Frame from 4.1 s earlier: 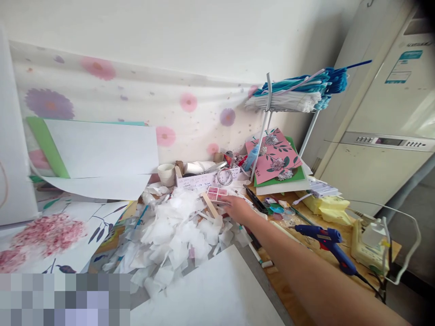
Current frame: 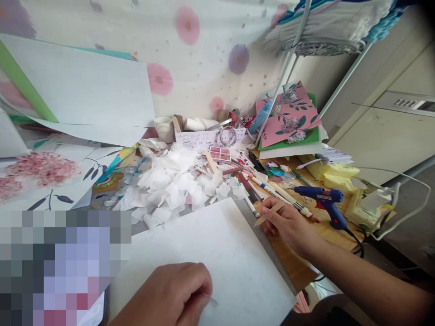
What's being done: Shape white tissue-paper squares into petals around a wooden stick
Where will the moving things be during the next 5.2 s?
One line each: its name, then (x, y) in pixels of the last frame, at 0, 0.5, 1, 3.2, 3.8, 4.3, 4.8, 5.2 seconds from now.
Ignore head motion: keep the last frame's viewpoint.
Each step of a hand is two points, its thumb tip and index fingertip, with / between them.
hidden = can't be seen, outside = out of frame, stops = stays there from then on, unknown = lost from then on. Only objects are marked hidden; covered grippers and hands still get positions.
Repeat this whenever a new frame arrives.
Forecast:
thin wooden stick: (269, 214) (241, 287) (249, 240) hidden hidden hidden hidden (223, 281)
blue hot glue gun: (325, 199) (325, 199) (325, 199) (323, 196) (316, 213) (250, 224) (247, 227) (249, 231)
white tissue-paper square: (211, 302) hidden hidden (207, 247) hidden hidden hidden hidden
right hand: (259, 203)/(264, 214) (243, 319)/(214, 297) (257, 234)/(256, 240) (323, 206)/(330, 202) (289, 221)/(288, 214) (241, 243)/(247, 241) (245, 245)/(244, 244) (247, 246)/(248, 248)

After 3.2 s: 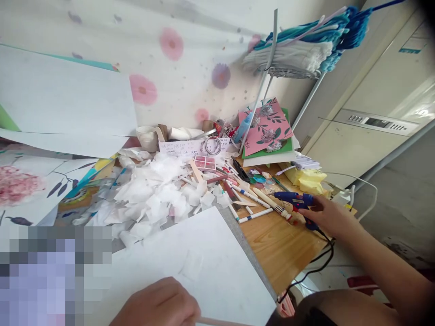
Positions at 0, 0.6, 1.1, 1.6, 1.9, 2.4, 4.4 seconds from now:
thin wooden stick: hidden hidden hidden hidden (205, 297) outside hidden
blue hot glue gun: (300, 202) (289, 219) (232, 235) (229, 238) (231, 241) (226, 237) (206, 240)
right hand: (300, 211)/(306, 207) (268, 228)/(268, 221) (225, 254)/(231, 251) (229, 256)/(228, 255) (231, 257)/(232, 260) (231, 258)/(233, 258) (227, 180)/(224, 183)

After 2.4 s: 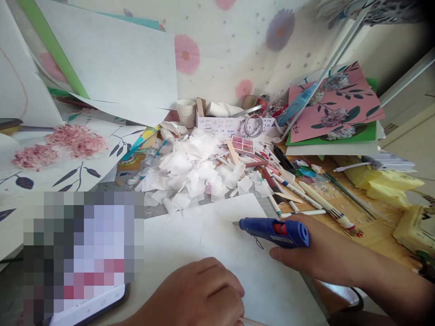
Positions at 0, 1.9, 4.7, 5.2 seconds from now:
thin wooden stick: (251, 322) hidden hidden (340, 312)
blue hot glue gun: (279, 231) (253, 225) hidden (249, 224)
left hand: (243, 319)/(235, 323) (278, 239)/(275, 241) unknown
right hand: (276, 252)/(279, 253) (276, 163)/(270, 168) (303, 159)/(305, 154) (390, 163)/(344, 179)

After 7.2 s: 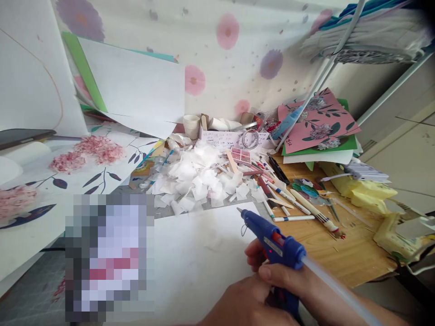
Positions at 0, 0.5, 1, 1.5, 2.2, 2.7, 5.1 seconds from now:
blue hot glue gun: (277, 248) (279, 241) (276, 238) (276, 237) (276, 241) (278, 243) (279, 251)
long translucent glue stick: (343, 294) (355, 257) (340, 251) (339, 252) (343, 263) (344, 268) (340, 290)
left hand: (291, 324)/(292, 320) (287, 322)/(267, 305) (275, 299)/(270, 293) (270, 301)/(265, 311) (275, 305)/(263, 307) (277, 304)/(264, 309) (273, 300)/(266, 304)
right hand: (264, 271)/(253, 255) (267, 255)/(267, 242) (274, 246)/(275, 251) (274, 247)/(276, 253) (276, 247)/(284, 255) (276, 248)/(282, 257) (281, 255)/(280, 260)

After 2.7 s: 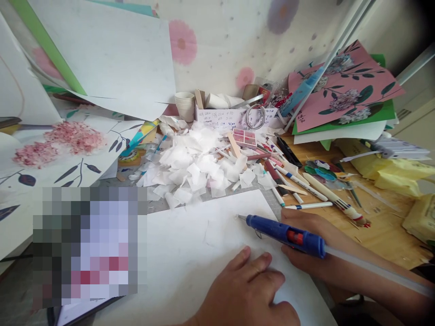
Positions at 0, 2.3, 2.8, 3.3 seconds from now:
blue hot glue gun: (290, 236) (290, 245) (291, 247) hidden
long translucent glue stick: (381, 272) (371, 294) (371, 297) hidden
left hand: (290, 310)/(275, 311) (285, 303)/(277, 304) (284, 302)/(279, 299) (287, 303)/(281, 280)

